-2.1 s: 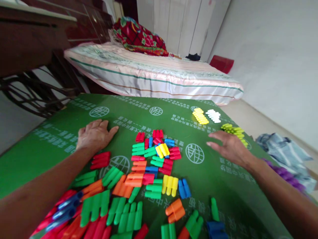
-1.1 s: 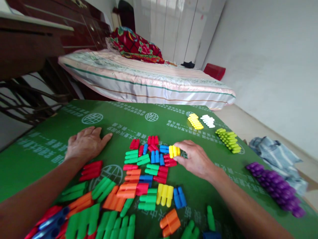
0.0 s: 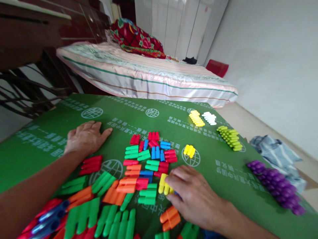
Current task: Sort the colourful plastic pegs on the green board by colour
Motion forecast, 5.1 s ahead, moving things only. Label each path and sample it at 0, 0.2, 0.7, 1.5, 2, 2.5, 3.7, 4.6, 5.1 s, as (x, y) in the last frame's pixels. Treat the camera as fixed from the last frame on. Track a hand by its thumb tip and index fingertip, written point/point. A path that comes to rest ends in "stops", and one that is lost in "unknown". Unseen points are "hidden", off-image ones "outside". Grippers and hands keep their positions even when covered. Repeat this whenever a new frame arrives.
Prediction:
yellow three-peg block: (165, 185) (195, 132) (198, 122) (199, 122) (198, 122) (199, 122) stops
right hand: (171, 188)/(168, 186) (194, 139)/(193, 129) (198, 119)/(201, 113) (198, 119)/(201, 113) (198, 121)/(201, 115) (199, 121)/(201, 115) (193, 116)/(198, 112) (196, 117)/(199, 113) (197, 111)/(200, 112)

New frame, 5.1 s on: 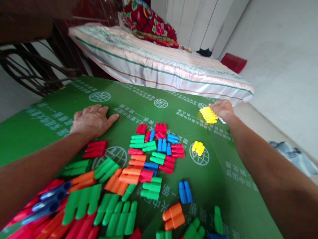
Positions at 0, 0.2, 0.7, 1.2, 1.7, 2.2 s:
small yellow peg block: (198, 148) (198, 148) (198, 148) (214, 109) (211, 109) (211, 109)
right hand: (209, 105)/(212, 108) (214, 106)/(215, 107) (200, 156)/(195, 145) (212, 113)/(215, 108) (209, 113)/(213, 108) (208, 112)/(212, 109)

